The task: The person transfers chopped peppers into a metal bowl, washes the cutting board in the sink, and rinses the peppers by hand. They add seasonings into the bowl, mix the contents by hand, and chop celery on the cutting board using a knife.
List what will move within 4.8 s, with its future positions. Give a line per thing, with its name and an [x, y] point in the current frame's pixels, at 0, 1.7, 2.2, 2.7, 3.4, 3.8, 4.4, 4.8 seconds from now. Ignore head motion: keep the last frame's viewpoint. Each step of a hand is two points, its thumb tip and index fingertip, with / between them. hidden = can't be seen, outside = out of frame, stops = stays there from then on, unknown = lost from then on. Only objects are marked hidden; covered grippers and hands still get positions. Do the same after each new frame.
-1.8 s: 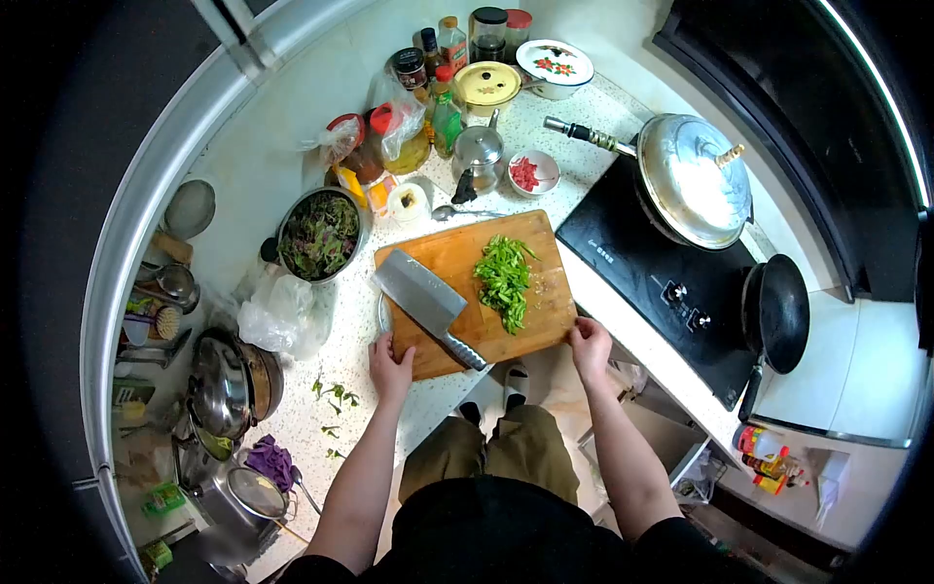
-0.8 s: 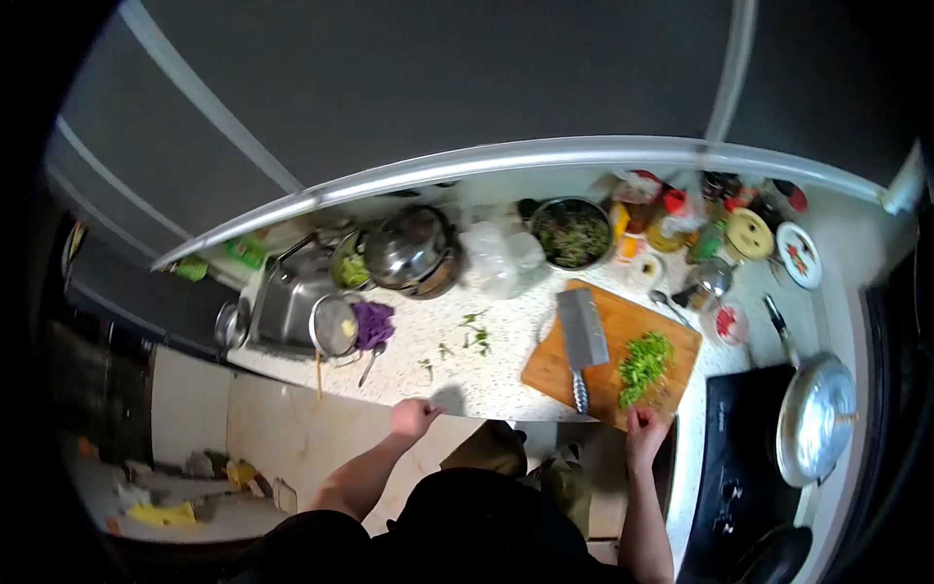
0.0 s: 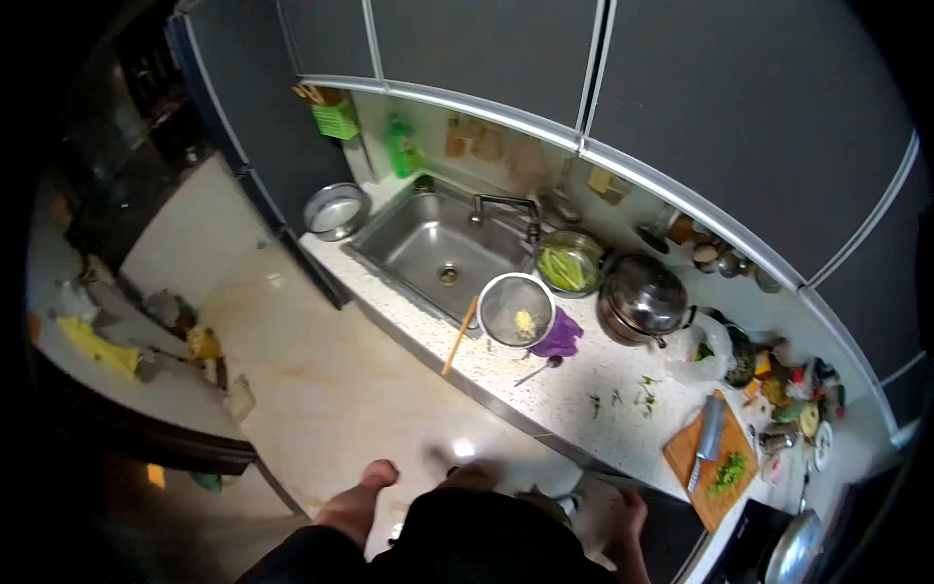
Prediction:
bunch of celery stalks: [563, 267] [559, 247] [563, 258] [567, 269] [570, 239] [600, 339] [605, 306] [605, 306]
left hand: [395, 472]/[392, 472] [283, 381]/[281, 388] [318, 404]/[317, 412] [323, 419]/[322, 426] [318, 423]/[318, 429] [308, 408]/[309, 415] [311, 431]/[310, 435] [307, 445]/[306, 448]
right hand: [619, 498]/[620, 493] [546, 267]/[574, 255] [561, 260]/[585, 251] [571, 259]/[591, 251] [568, 267]/[580, 253] [601, 366]/[607, 345] [556, 279]/[571, 279] [560, 268]/[566, 263]

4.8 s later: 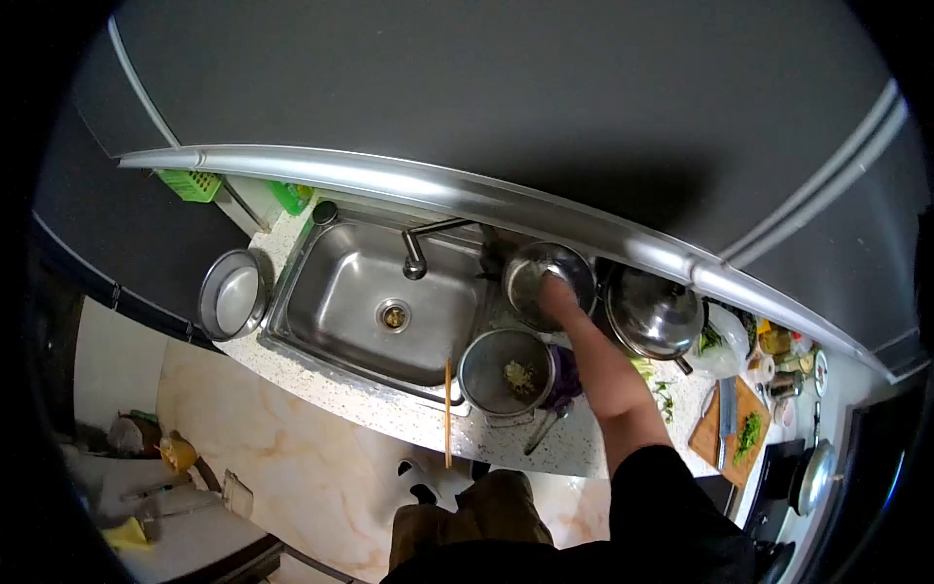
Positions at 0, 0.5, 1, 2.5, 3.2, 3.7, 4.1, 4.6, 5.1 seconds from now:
steel cleaver: [727, 410] [727, 410] [727, 410] [735, 411] [759, 431] [764, 479] [765, 455] [762, 445] [754, 438]
stainless steel bowl: [547, 285] [547, 285] [543, 291] [615, 420] [662, 451] [670, 429] stops
left hand: [345, 568]/[344, 569] [448, 353]/[441, 347] [507, 290]/[501, 296] [567, 420]/[558, 415] [632, 464]/[627, 470] [653, 439]/[640, 439] [740, 478]/[760, 452] [757, 450]/[773, 418] [766, 442]/[775, 418]
right hand: [540, 292]/[544, 281] [641, 401]/[652, 379] [681, 487]/[698, 473] [725, 465]/[736, 451] [750, 474]/[762, 457] [754, 502]/[749, 505] [760, 480]/[757, 484] [760, 470]/[756, 473] [752, 463]/[747, 467]

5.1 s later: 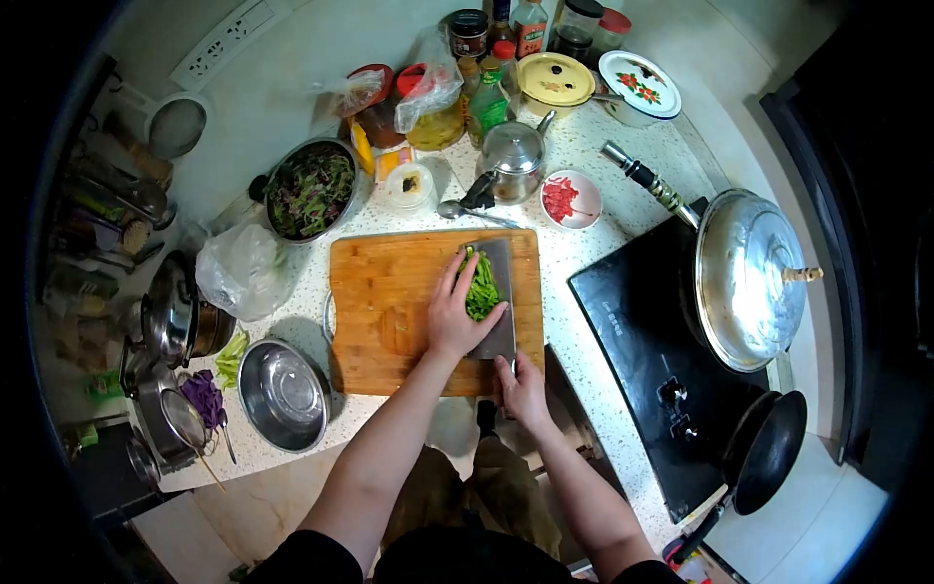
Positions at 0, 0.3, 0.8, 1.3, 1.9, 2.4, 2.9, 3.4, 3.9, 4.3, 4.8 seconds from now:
steel cleaver: [493, 302] [478, 297] [293, 366] [277, 386] [290, 372] [428, 341] [496, 330] [526, 332] [532, 328] [548, 371] [179, 482]
wooden cutting board: [435, 312] [435, 312] [435, 312] [435, 312] [435, 312] [435, 312] [435, 312] [435, 312] [433, 317] [414, 370] [204, 509]
chopped green peppers: [482, 288] [472, 278] [287, 357] [274, 374] [273, 384] [289, 380] [293, 391] stops
left hand: [505, 306]/[480, 256] [491, 293]/[461, 254] [295, 371]/[254, 345] [276, 387]/[259, 381] [275, 391]/[260, 376] [312, 409]/[290, 373] [293, 416]/[285, 391] [319, 318]/[308, 303] [322, 296]/[324, 293] [281, 376]/[289, 377] [214, 554]/[205, 538]
right hand: [498, 358]/[497, 368] [485, 356]/[483, 362] [331, 428]/[343, 438] [307, 434]/[316, 443] [321, 427]/[334, 440] [452, 403]/[453, 420] [510, 387]/[510, 398] [530, 389]/[535, 384] [538, 394]/[540, 384] [567, 456]/[571, 434] [221, 538]/[216, 516]

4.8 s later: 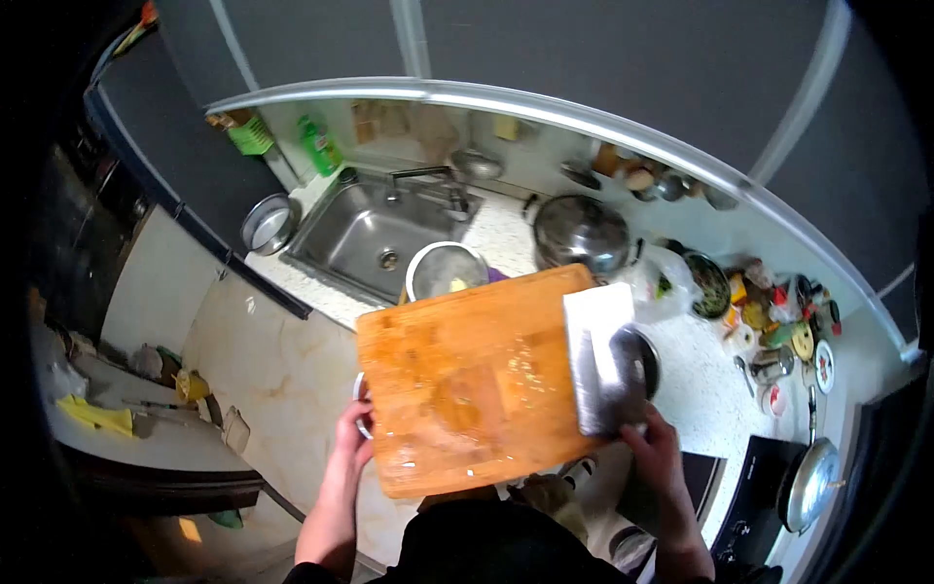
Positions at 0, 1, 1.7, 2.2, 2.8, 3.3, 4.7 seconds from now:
steel cleaver: [606, 359] [418, 221] [374, 201] [389, 214] [409, 204] [414, 196] [415, 213]
wooden cutting board: [479, 380] [297, 248] [325, 245] [345, 237] [354, 241] [370, 244] [372, 240]
left hand: [368, 408]/[371, 385] [265, 273]/[265, 262] [304, 264]/[307, 261] [313, 259]/[318, 257] [305, 269]/[313, 261] [317, 276]/[324, 272] [323, 243]/[325, 246]
right hand: [624, 430]/[623, 410] [432, 223]/[440, 232] [383, 212]/[380, 221] [402, 231]/[408, 237] [424, 230]/[430, 223] [432, 214]/[433, 200] [415, 232]/[414, 239]

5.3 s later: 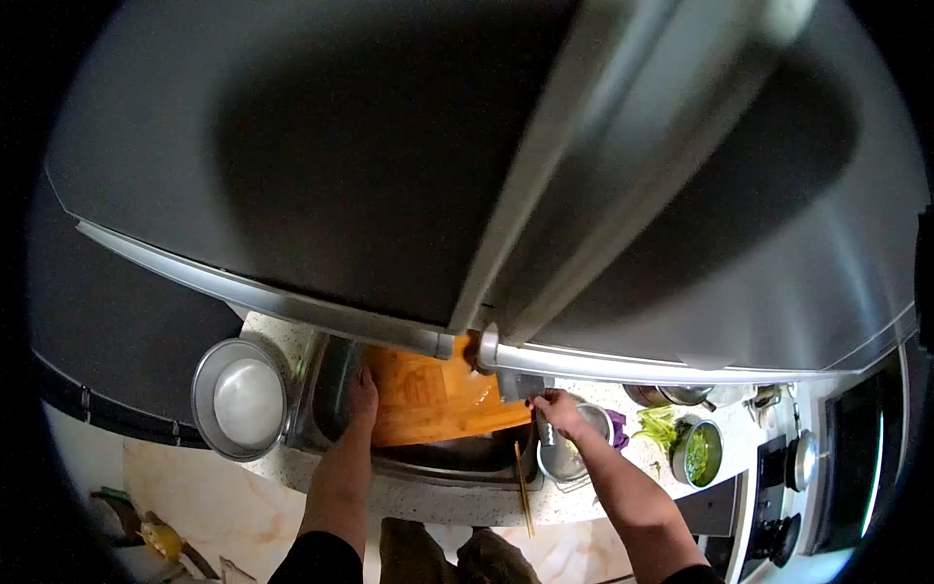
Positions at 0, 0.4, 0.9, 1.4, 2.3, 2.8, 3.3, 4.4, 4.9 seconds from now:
steel cleaver: [521, 385] [502, 392] [468, 377] [499, 377] [523, 417] [724, 477] [796, 480] [749, 442] [746, 439]
wooden cutting board: [442, 391] [429, 397] [398, 390] [378, 414] [360, 421] [592, 480] [762, 465] [737, 453] [737, 453]
left hand: [370, 368]/[361, 372] [356, 379]/[332, 375] [316, 384]/[311, 374] [341, 431]/[326, 421] [252, 413]/[250, 402] [482, 523]/[479, 517] [772, 464]/[771, 464] [736, 455]/[730, 450] [700, 468]/[708, 449]
right hand: [531, 398]/[530, 402] [513, 391]/[519, 396] [491, 397]/[493, 405] [534, 385]/[533, 378] [553, 440]/[550, 457] [729, 513]/[723, 520] [794, 504]/[791, 505] [752, 468]/[754, 455] [739, 470]/[740, 466]

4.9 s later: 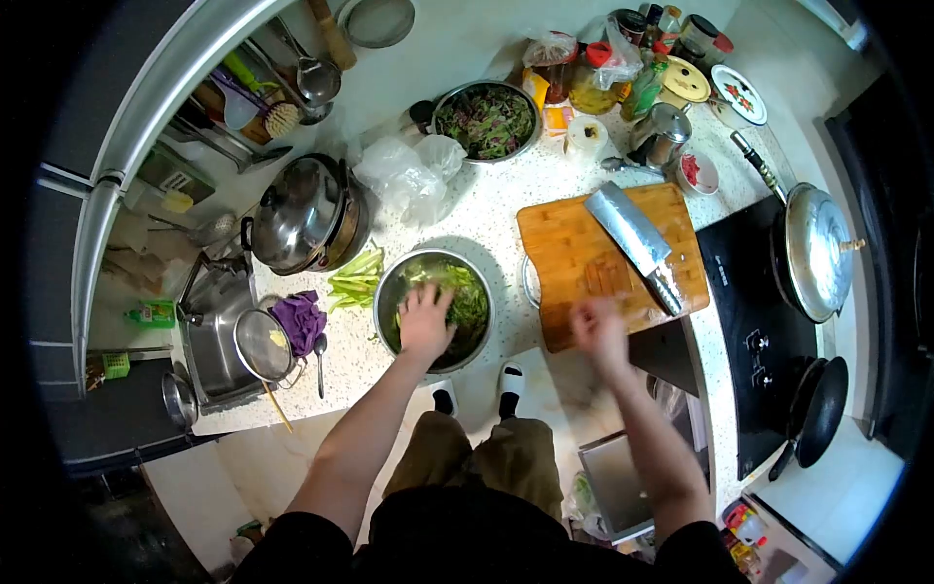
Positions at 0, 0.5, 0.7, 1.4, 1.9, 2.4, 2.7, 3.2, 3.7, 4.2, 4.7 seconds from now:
chopped green peppers: [447, 304] [437, 306] [417, 326] [326, 433] [315, 416] [362, 403] [378, 402] [377, 420] [402, 388] [381, 424] [325, 557]
stainless steel bowl: [433, 310] [428, 311] [402, 323] [320, 413] [315, 410] [349, 395] [365, 392] [367, 396] [376, 386] [375, 415] [299, 554]
left hand: [453, 330]/[457, 295] [419, 334]/[433, 319] [388, 338]/[387, 324] [289, 434]/[287, 409] [342, 457]/[338, 422] [322, 411]/[330, 398] [350, 415]/[354, 404] [349, 428]/[344, 400] [380, 401]/[384, 375] [346, 444]/[354, 420] outside/[256, 565]
right hand: [574, 317]/[581, 307] [467, 341]/[470, 325] [449, 361]/[453, 337] [371, 446]/[369, 406] [369, 455]/[369, 411] [404, 445]/[405, 403] [423, 442]/[422, 406] [428, 446]/[426, 406] [427, 435]/[433, 400] [440, 463]/[433, 422] outside/[449, 569]

